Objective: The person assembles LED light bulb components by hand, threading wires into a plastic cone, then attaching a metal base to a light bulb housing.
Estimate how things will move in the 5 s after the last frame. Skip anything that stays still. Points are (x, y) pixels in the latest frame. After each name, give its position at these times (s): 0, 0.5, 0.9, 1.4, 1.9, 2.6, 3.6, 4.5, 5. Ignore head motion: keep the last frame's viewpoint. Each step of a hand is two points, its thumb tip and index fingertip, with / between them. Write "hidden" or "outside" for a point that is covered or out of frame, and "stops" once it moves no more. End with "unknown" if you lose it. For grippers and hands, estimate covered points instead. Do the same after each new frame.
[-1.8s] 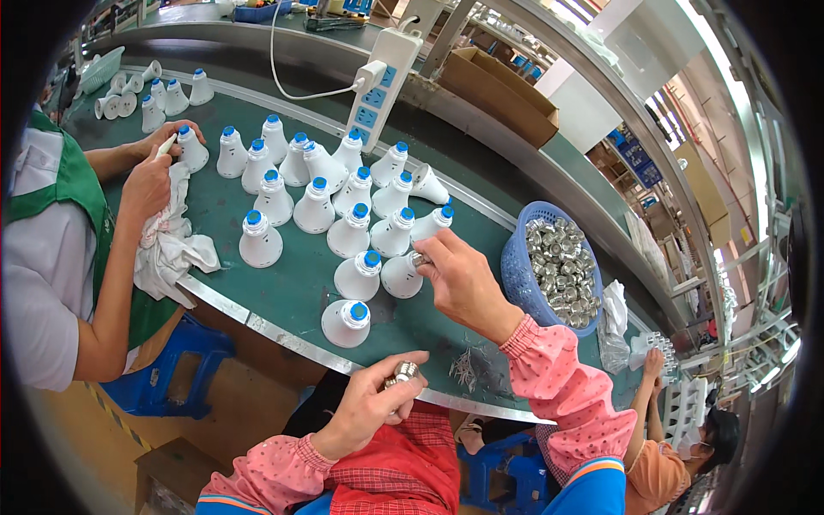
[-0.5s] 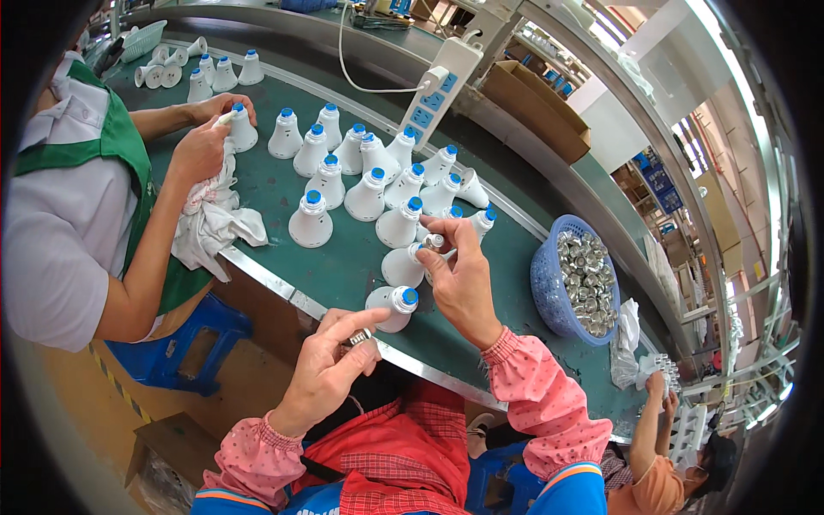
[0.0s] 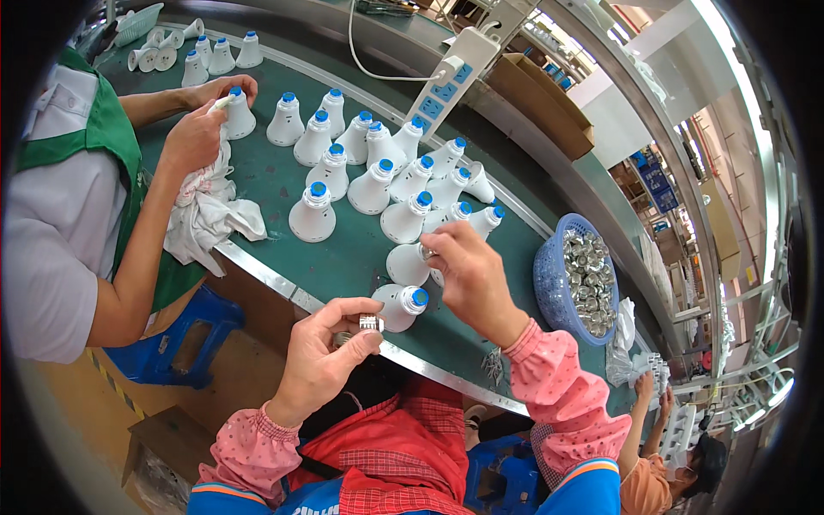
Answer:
white bulb housing: (453, 267) (453, 267) (453, 267) (455, 268) (452, 272) (447, 310) (599, 396) (604, 387) (603, 387)
white bulb housing: (407, 264) (407, 264) (407, 264) (407, 264) (407, 264) (418, 248) (607, 361) (608, 347) (608, 347)
white bulb housing: (399, 306) (399, 306) (399, 306) (399, 306) (393, 306) (373, 300) (423, 324) (584, 360) (589, 360)
handful of metal screw bases: (360, 328) (351, 302) (407, 293) (401, 296) hidden hidden hidden hidden hidden
left hand: (379, 331)/(377, 308) (379, 306)/(376, 272) (419, 308)/(429, 283) (408, 305)/(422, 286) (420, 287)/(418, 283) (363, 313)/(369, 283) (407, 328)/(426, 317) (585, 371)/(592, 352) (588, 364)/(585, 350)
right hand: (437, 256)/(430, 236) (435, 262)/(432, 235) (476, 300)/(484, 272) (460, 264)/(481, 233) (449, 263)/(454, 230) (428, 274)/(432, 243) (609, 367)/(618, 359) (604, 378)/(609, 380) (620, 351)/(628, 344)

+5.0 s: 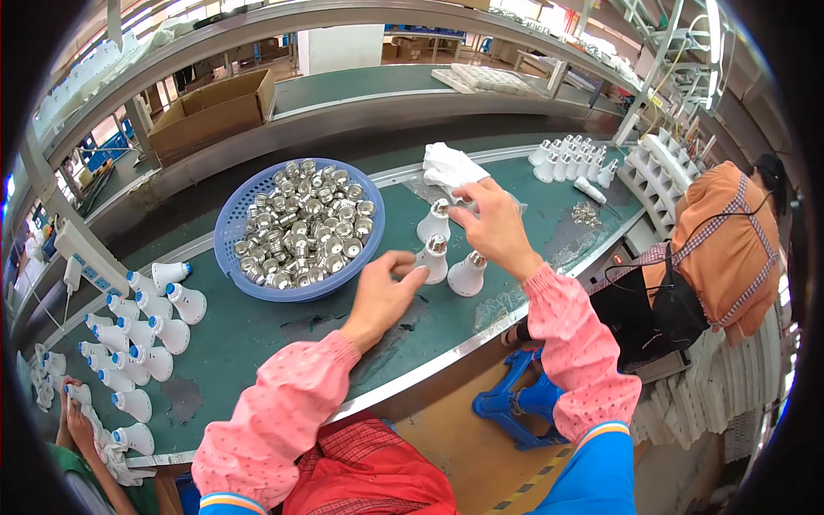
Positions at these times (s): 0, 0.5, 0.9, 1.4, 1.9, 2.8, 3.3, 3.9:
white bulb housing: (171, 333) (171, 333) (171, 333) (171, 333) (214, 368) stops
handful of metal screw bases: hidden (303, 382) (250, 413) hidden hidden hidden hidden hidden
left hand: (421, 274)/(409, 260) (306, 337)/(328, 349) (247, 380)/(263, 384) (171, 337)/(139, 306) (175, 348)/(164, 330) (216, 404)/(225, 394) (225, 418)/(233, 411) (148, 297)/(145, 290)
right hand: (452, 214)/(457, 195) (446, 209)/(447, 196) (465, 249)/(457, 235) (444, 247)/(441, 236) (375, 305)/(353, 283) (227, 346)/(204, 335) (220, 339)/(201, 333) (219, 349)/(193, 335)

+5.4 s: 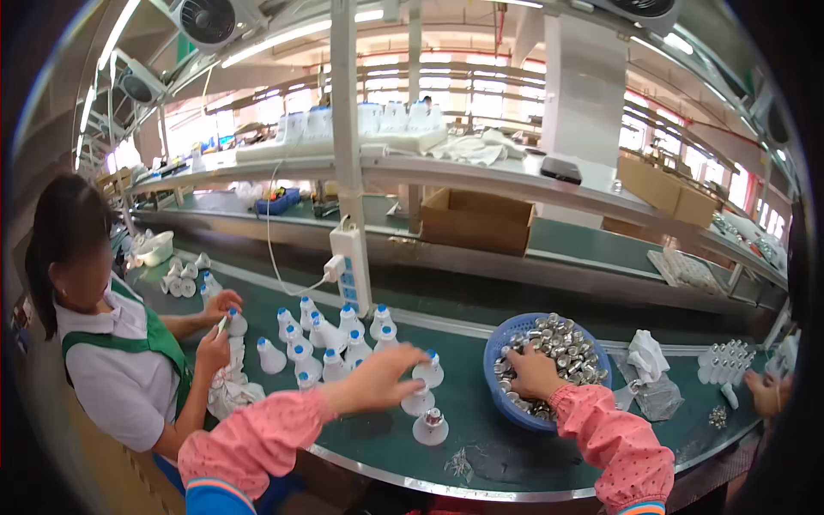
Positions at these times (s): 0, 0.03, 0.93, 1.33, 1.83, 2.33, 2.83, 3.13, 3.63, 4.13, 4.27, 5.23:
handful of metal screw bases: (518, 360) (514, 361) (468, 429) (426, 456) (414, 464) (395, 469) (381, 460) (379, 452) (380, 450) (371, 453) (370, 446) (376, 433)
left hand: (423, 381)/(431, 353) (422, 389)/(429, 364) (439, 414)/(469, 418) (405, 423)/(438, 426) (408, 438)/(428, 433) (393, 438)/(409, 436) (382, 432)/(398, 427) (380, 416)/(398, 411) (378, 418)/(396, 415) (374, 423)/(388, 418) (368, 414)/(387, 414) (362, 405)/(385, 407)
right hand: (513, 382)/(508, 353) (512, 381)/(507, 353) (475, 437)/(469, 412) (428, 470)/(415, 437) (435, 442)/(428, 425) (446, 391)/(437, 372) (434, 391)/(430, 379) (427, 392)/(416, 372) (447, 361)/(438, 341) (447, 362)/(443, 351) (444, 361)/(441, 350) (389, 444)/(373, 423)

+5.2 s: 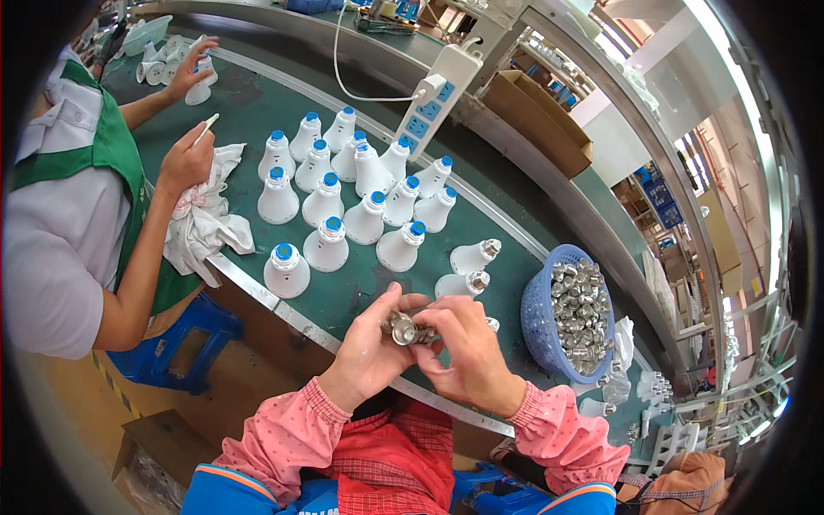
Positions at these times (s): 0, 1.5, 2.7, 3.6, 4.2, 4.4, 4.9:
handful of metal screw bases: (407, 330) (391, 309) (315, 238) (324, 187) (331, 193) (340, 191) (361, 185)
left hand: (391, 284)/(422, 295) (375, 288)/(400, 292) (345, 238)/(337, 200) (349, 153)/(359, 161) (357, 172)/(365, 164) (361, 180)/(369, 169) (363, 193)/(369, 173)
right hand: (421, 349)/(418, 320) (401, 309)/(398, 278) (447, 204)/(446, 197) (419, 188)/(421, 169) (415, 195)/(411, 182) (414, 189)/(412, 178) (408, 186)/(410, 173)

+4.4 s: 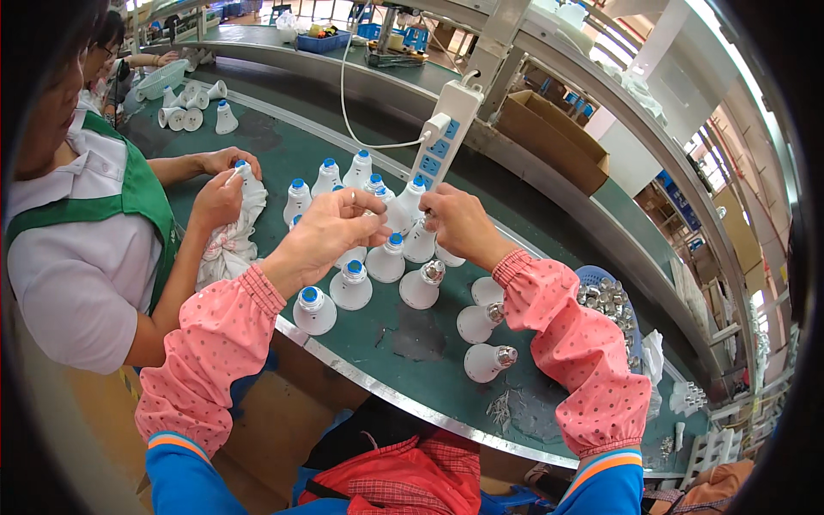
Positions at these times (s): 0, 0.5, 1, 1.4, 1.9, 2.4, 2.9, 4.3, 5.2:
white bulb housing: (421, 286) (421, 286) (421, 286) (421, 286) (421, 286) (421, 286) hidden (549, 439) (564, 441)
handful of metal screw bases: (360, 234) (379, 226) (396, 238) hidden hidden hidden hidden hidden hidden
left hand: (378, 223)/(385, 211) (383, 234)/(386, 214) (395, 247)/(404, 239) (411, 236)/(403, 212) (425, 238)/(422, 224) (389, 204)/(385, 177) (319, 235)/(325, 221) (539, 451)/(555, 422) (554, 456)/(568, 430)
right hand: (433, 225)/(429, 214) (427, 222)/(428, 209) (428, 222)/(425, 205) (433, 226)/(427, 208) (432, 226)/(423, 207) (395, 263)/(391, 241) (367, 277)/(359, 264) (564, 448)/(568, 431) (573, 452)/(578, 438)

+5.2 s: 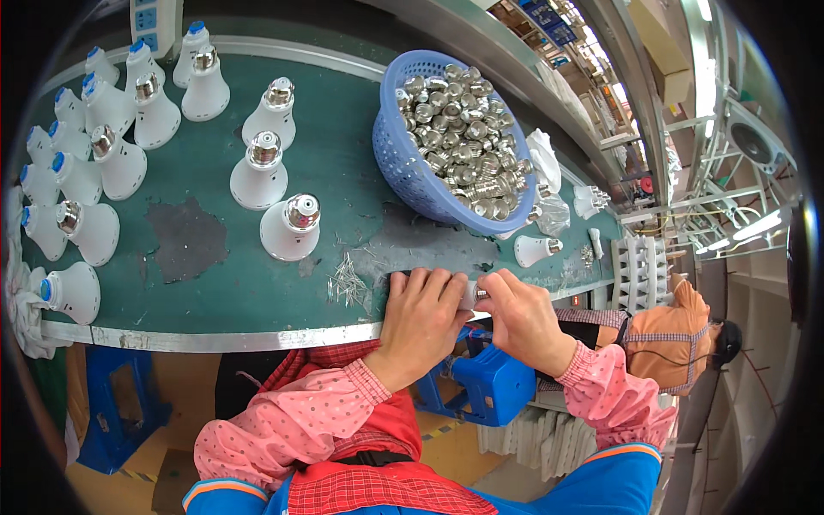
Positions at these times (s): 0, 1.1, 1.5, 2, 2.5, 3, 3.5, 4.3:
white bulb housing: (466, 295) (463, 284) (479, 282) stops
thin short wire: hidden hidden hidden hidden (398, 292) (394, 297) (396, 307) (408, 312)
left hand: (462, 315)/(465, 279) (444, 333)/(455, 301) (381, 349)/(393, 334) (357, 322)/(370, 307) (387, 295)/(392, 288) (382, 306)/(386, 298) (379, 310)/(395, 305) (387, 313)/(399, 311)
right hand: (485, 306)/(484, 288) (478, 285)/(485, 268) (417, 300)/(416, 281) (387, 271)/(390, 265) (409, 298)/(414, 295) (402, 299)/(407, 296) (404, 307)/(399, 309) (413, 329)/(412, 322)

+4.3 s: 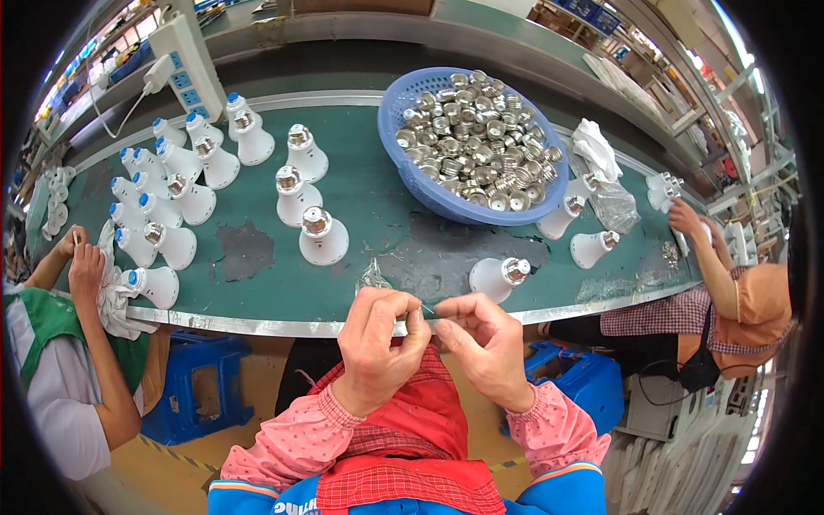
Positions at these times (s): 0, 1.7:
thin short wire: (429, 309) (472, 313)
left hand: (409, 310)/(410, 305) (465, 317)/(466, 311)
right hand: (436, 327)/(437, 321) (482, 318)/(483, 317)

